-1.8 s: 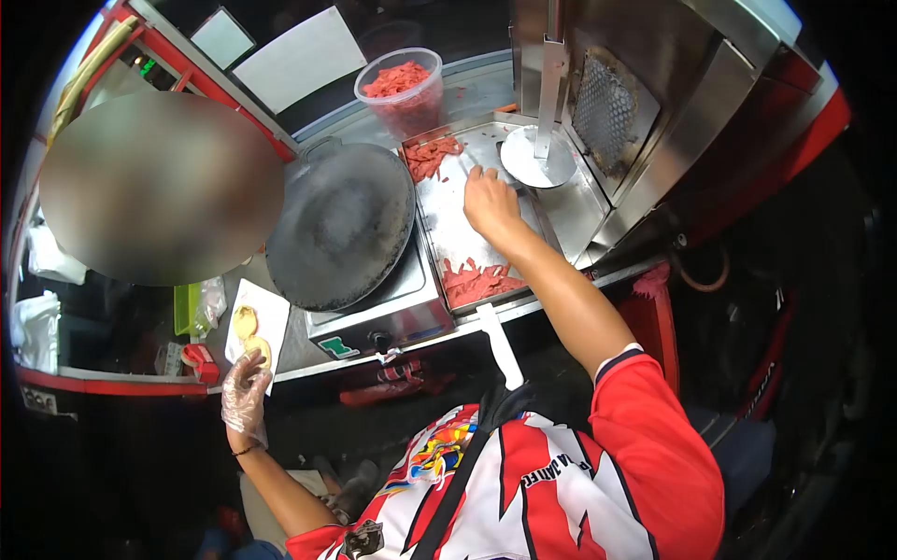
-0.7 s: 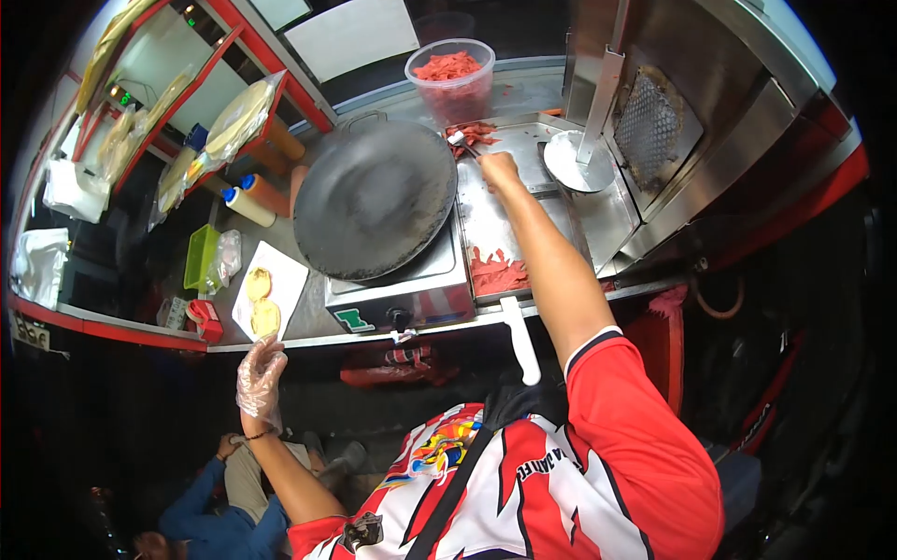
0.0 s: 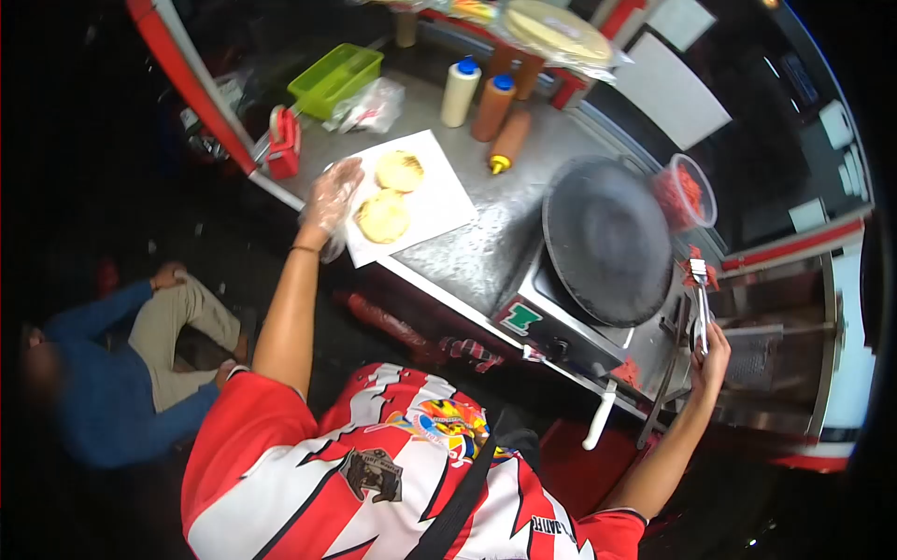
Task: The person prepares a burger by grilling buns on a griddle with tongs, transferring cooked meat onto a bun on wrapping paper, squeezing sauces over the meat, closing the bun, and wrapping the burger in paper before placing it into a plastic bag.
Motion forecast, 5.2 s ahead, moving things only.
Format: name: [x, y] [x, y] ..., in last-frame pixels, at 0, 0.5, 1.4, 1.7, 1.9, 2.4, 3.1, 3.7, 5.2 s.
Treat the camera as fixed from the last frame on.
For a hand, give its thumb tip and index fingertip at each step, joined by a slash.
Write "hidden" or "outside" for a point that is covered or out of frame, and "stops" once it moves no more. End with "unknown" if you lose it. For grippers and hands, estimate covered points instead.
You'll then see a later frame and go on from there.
metal tongs: [701, 305] [487, 219] [400, 195] [407, 201] [411, 213] [565, 255] [562, 273] [443, 243] [428, 262]
bunch of red meat strips: [699, 273] [442, 171] [372, 197] [374, 198] [372, 203] [396, 215] [396, 215] [386, 204] [383, 211]
left hand: [360, 176]/[358, 165] [361, 189]/[367, 180] [364, 197]/[367, 186] [367, 199]/[367, 187] [366, 199]/[366, 187] [431, 203]/[423, 197] [374, 191]/[371, 180] [376, 206]/[376, 200] [360, 202]/[358, 189]
right hand: [710, 325]/[707, 318] [509, 240]/[503, 231] [410, 190]/[427, 197] [425, 198]/[440, 198] [433, 219]/[442, 215] [585, 293]/[591, 271] [579, 315]/[583, 288] [457, 262]/[458, 261] [442, 288]/[446, 268]

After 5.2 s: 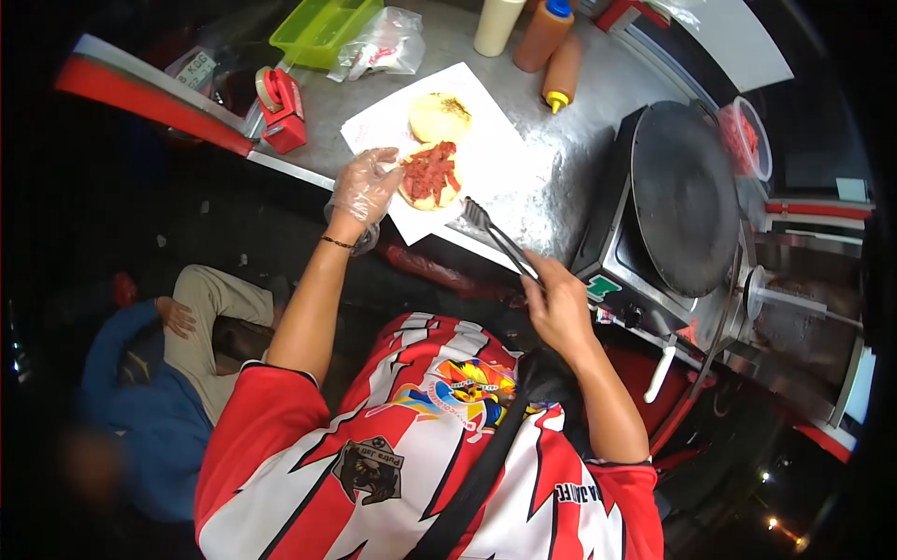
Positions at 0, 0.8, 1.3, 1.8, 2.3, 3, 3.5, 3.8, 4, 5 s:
metal tongs: [507, 246] [749, 302] [738, 240] [743, 236] [711, 263] [736, 227] [699, 208] [477, 177] [478, 175] [730, 331]
small bunch of red meat strips: hidden [736, 227] [736, 227] [736, 227] [736, 227] [743, 221] [667, 181] [435, 178] [432, 175] hidden
left hand: [402, 170]/[394, 152] [461, 208]/[461, 189] [570, 352]/[575, 335] [575, 351]/[579, 334] [572, 352]/[573, 333] [530, 342]/[533, 319] [371, 160]/[369, 145] [383, 161]/[393, 147] [394, 167]/[401, 156] [418, 222]/[414, 216]
right hand: [529, 279]/[529, 252] [745, 323]/[751, 317] [735, 260]/[740, 253] [735, 255]/[739, 250] [723, 281]/[715, 281] [736, 244]/[731, 241] [735, 241]/[720, 221] [517, 193]/[508, 190] [514, 192]/[506, 173] [725, 353]/[732, 346]

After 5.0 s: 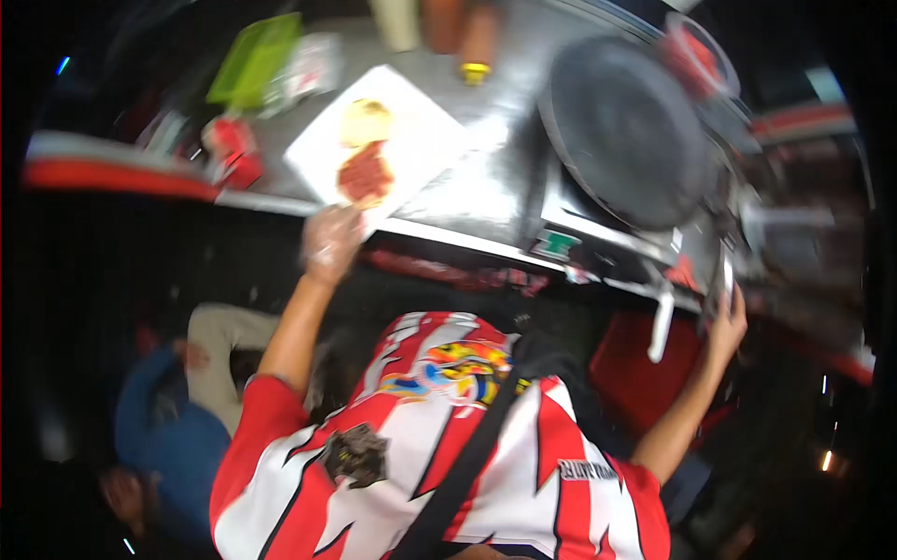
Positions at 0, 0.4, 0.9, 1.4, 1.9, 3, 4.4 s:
metal tongs: [726, 266] [725, 278] [720, 267] [702, 263] stops
sauce bottle with yellow cap: [479, 42] [479, 42] [479, 42] [479, 42] [481, 37] [403, 44] [465, 35]
left hand: [360, 221]/[355, 217] [367, 179]/[362, 174] [334, 136]/[337, 121] [318, 129]/[312, 118] [318, 183]/[323, 169] [327, 197]/[328, 178] [327, 194]/[325, 178]
right hand: [723, 291]/[732, 282] [721, 300]/[732, 298] [719, 287]/[730, 282] [740, 180]/[753, 168] [456, 56]/[499, 37] [359, 74]/[377, 45] [425, 55]/[481, 34]

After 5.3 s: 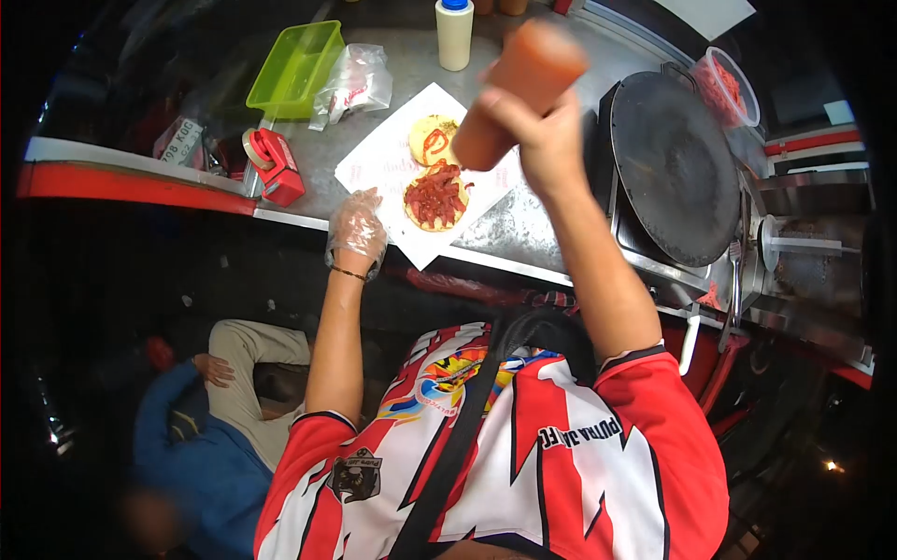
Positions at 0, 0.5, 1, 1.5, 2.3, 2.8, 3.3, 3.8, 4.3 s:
sauce bottle with yellow cap: [515, 67] [495, 73] stops
red sauce bottle with blue cap: [516, 98] [513, 143] [489, 153] [522, 127] [475, 83] [489, 76] [507, 36] stops
white mayonnaise bottle with blue cap: [454, 34] [454, 34] [454, 34] [454, 34] [454, 34] [454, 34] [454, 34] [450, 20] [572, 44]
right hand: [487, 95]/[500, 72] [498, 145]/[519, 105] [475, 157]/[496, 113] [510, 127]/[533, 86] [470, 75]/[498, 42] [488, 55]/[509, 43] [532, 34]/[509, 29] [435, 51]/[465, 31] [548, 14]/outside

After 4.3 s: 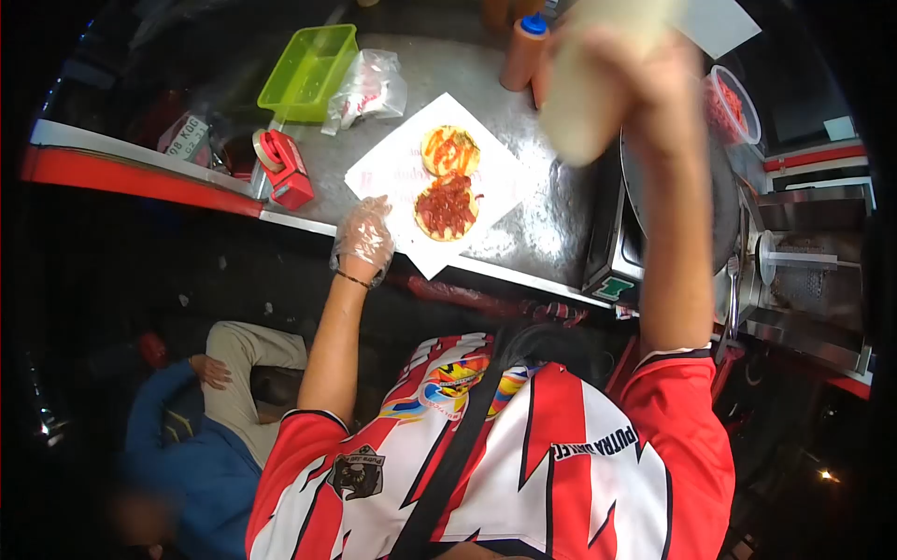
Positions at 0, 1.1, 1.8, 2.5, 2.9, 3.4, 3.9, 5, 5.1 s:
white mayonnaise bottle with blue cap: [605, 73] [515, 194] [518, 173] [545, 111] [504, 126] [513, 93] [493, 77] [503, 80] [464, 92]
left hand: [384, 226]/[390, 208] [383, 223]/[388, 210] [380, 220]/[388, 206] [382, 222]/[389, 208] [384, 224]/[388, 212] [384, 224]/[390, 210] [381, 222]/[388, 207] [360, 220]/[372, 205] [340, 219]/[351, 202]
right hand: [584, 42]/[587, 7] [515, 191]/[526, 157] [512, 166]/[526, 135] [527, 111]/[536, 76] [491, 124]/[506, 95] [487, 103]/[506, 71] [475, 83]/[496, 49] [480, 78]/[514, 55] [456, 75]/[485, 66]

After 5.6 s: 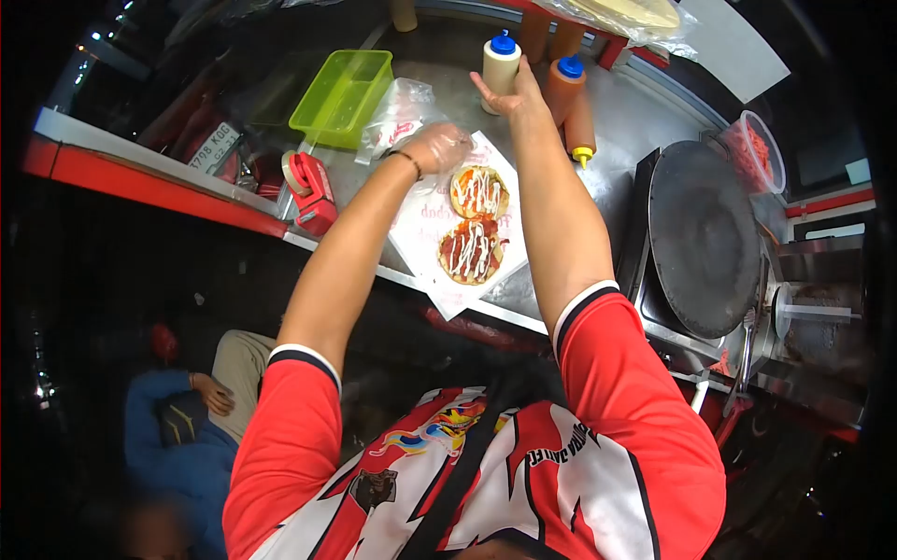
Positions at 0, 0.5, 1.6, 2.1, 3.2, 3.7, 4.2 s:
top bun half: [479, 193] [480, 197] [486, 209] [482, 251] [463, 171] hidden hidden
white printed wrapping paper: [464, 225] [464, 225] [463, 224] [463, 223] [462, 192] [454, 174] [463, 191]
left hand: [466, 148]/[468, 149] [471, 172]/[470, 179] [471, 200]/[465, 189] [461, 291]/[482, 266] [395, 199]/[395, 181] [494, 186]/[480, 152] [492, 178]/[468, 172]
right hand: [524, 55]/[501, 56] [540, 230]/[539, 220] [492, 330]/[488, 317] [468, 327]/[463, 315] [478, 183]/[480, 177] [477, 148]/[473, 144] [477, 149]/[477, 145]

